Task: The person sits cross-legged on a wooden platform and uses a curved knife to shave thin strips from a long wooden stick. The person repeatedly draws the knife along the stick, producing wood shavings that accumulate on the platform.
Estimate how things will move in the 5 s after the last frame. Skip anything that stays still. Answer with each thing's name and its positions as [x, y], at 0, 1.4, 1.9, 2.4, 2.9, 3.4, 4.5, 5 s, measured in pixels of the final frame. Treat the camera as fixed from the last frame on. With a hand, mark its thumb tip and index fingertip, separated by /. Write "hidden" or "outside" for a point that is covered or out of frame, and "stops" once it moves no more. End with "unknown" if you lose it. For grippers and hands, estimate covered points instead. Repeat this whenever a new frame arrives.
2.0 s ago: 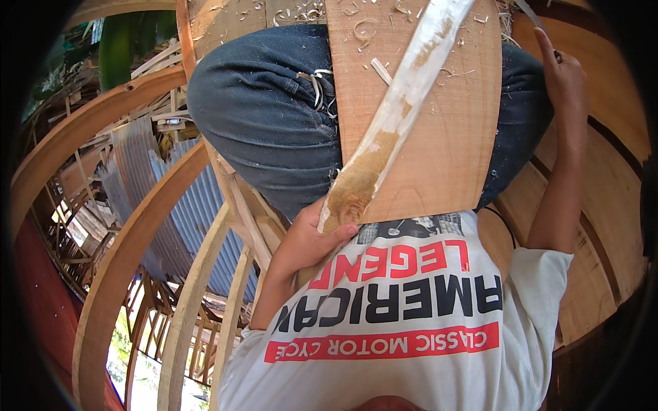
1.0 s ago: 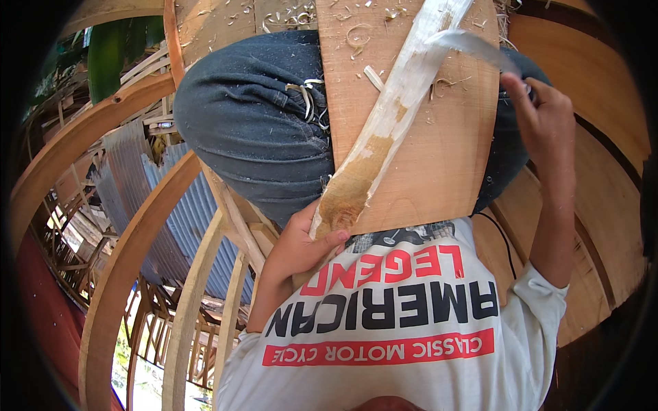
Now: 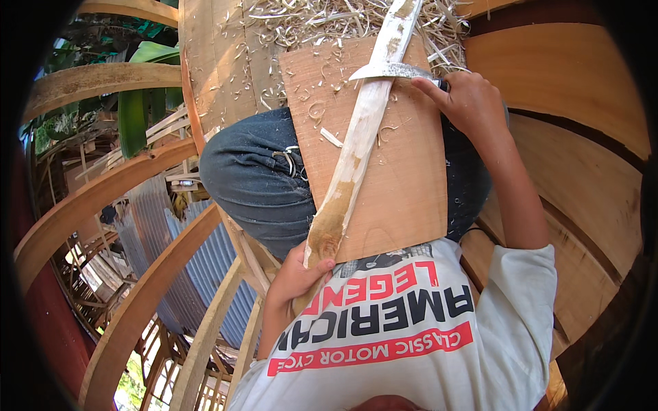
long pale wooden stick: [362, 134] [373, 127] [376, 126] [380, 123] [379, 127] [379, 136] [351, 130] [338, 122]
curved knife: [413, 73] [410, 41] [424, 30] [428, 27] [416, 32] [415, 62] [427, 30] [423, 28]
left hand: [335, 260]/[334, 241] [333, 260]/[327, 232] [335, 256]/[328, 231] [336, 252]/[329, 229] [336, 250]/[329, 227] [335, 255]/[331, 230] [322, 258]/[322, 241] [306, 258]/[304, 253]
right hand: [415, 86]/[456, 101] [410, 54]/[451, 72] [424, 42]/[460, 67] [426, 41]/[462, 60] [420, 43]/[452, 56] [437, 91]/[436, 87] [441, 57]/[439, 47] [439, 47]/[431, 51]

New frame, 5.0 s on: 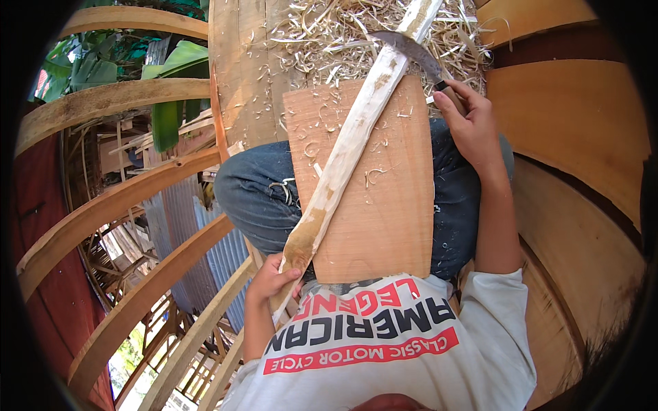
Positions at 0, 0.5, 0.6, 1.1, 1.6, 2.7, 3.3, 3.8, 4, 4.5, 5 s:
long pale wooden stick: [347, 151] [346, 143] [350, 141] [351, 144] [352, 142] [366, 141] [366, 144] [364, 140] [363, 138] [346, 151] [357, 166]
curved knife: [427, 64] [409, 82] [449, 47] [423, 63] [427, 60] [425, 66] [430, 64] [409, 83] [469, 43] [426, 98] [389, 173]
left hand: [300, 272]/[301, 267] [303, 268]/[305, 262] [302, 267]/[304, 262] [305, 265]/[306, 262] [307, 266]/[307, 264] [311, 260]/[308, 260] [312, 259]/[310, 260] unknown
right hand: [441, 86]/[436, 88] [440, 94]/[429, 104] [453, 81]/[440, 86] [441, 95]/[430, 105] [448, 88]/[433, 94] [446, 91]/[448, 94] [448, 88]/[453, 93] [439, 100]/[447, 101] [464, 77]/[471, 82] [431, 127]/[436, 131] [400, 194]/[422, 199]

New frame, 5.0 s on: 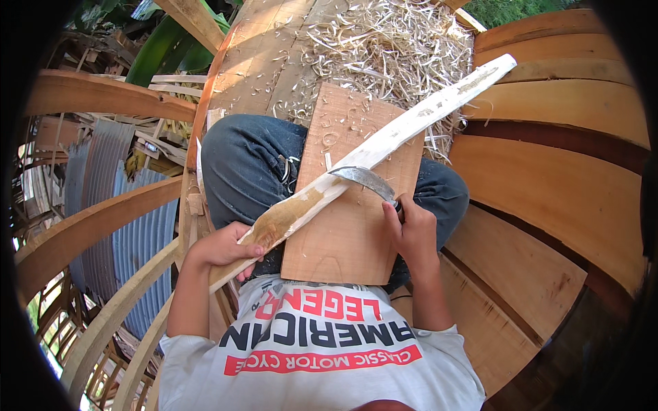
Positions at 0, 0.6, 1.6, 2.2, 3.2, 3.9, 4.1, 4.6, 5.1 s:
long pale wooden stick: [347, 172] [353, 175] [339, 169] [341, 176] [324, 164] [337, 171] [339, 173] [329, 169] [332, 159]
curved knife: [377, 185] [445, 162] [369, 194] [423, 165] [428, 143] [383, 166] [416, 149] [421, 143] [353, 177]
left hand: [264, 251]/[260, 256] [261, 256]/[257, 258] [256, 256]/[256, 255] [256, 256]/[254, 258] [252, 252]/[251, 255] [260, 255]/[261, 253] [261, 256]/[261, 253] [261, 252]/[260, 252] [262, 265]/[265, 248]
right hand: [383, 205]/[399, 214] [435, 185]/[444, 200] [379, 209]/[396, 219] [420, 187]/[430, 201] [423, 172]/[434, 190] [383, 194]/[399, 204] [405, 182]/[417, 195] [421, 168]/[427, 186] [359, 192]/[380, 200]

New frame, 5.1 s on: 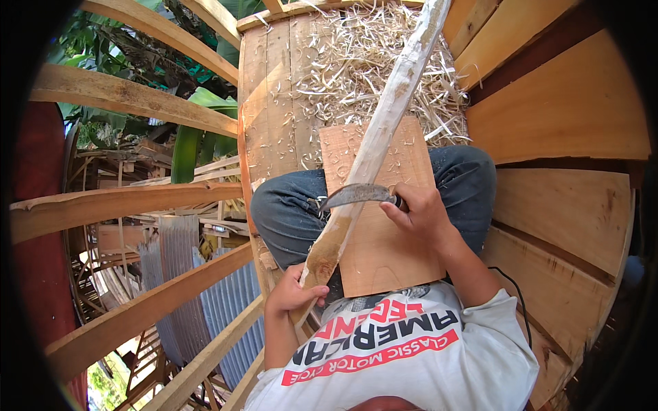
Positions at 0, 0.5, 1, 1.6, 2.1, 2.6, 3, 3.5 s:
long pale wooden stick: [358, 185] [367, 174] [346, 166] [377, 180] [401, 183] [394, 154] [373, 135] [417, 158]
curved knife: [373, 193] [390, 183] [405, 143] [415, 157] [428, 174] [410, 186] [422, 201] [449, 141]
left hand: [327, 291]/[327, 277] [324, 303]/[326, 290] [319, 306]/[320, 288] [332, 303]/[332, 287] [342, 304]/[343, 288] [362, 266]/[356, 248] [369, 239]/[362, 221] [361, 288]/[351, 240]
right hand: [382, 203]/[405, 203] [404, 178]/[436, 178] [403, 171]/[437, 168] [413, 163]/[440, 158] [431, 162]/[447, 156] [407, 200]/[428, 199] [406, 215]/[407, 208] [408, 183]/[403, 171]

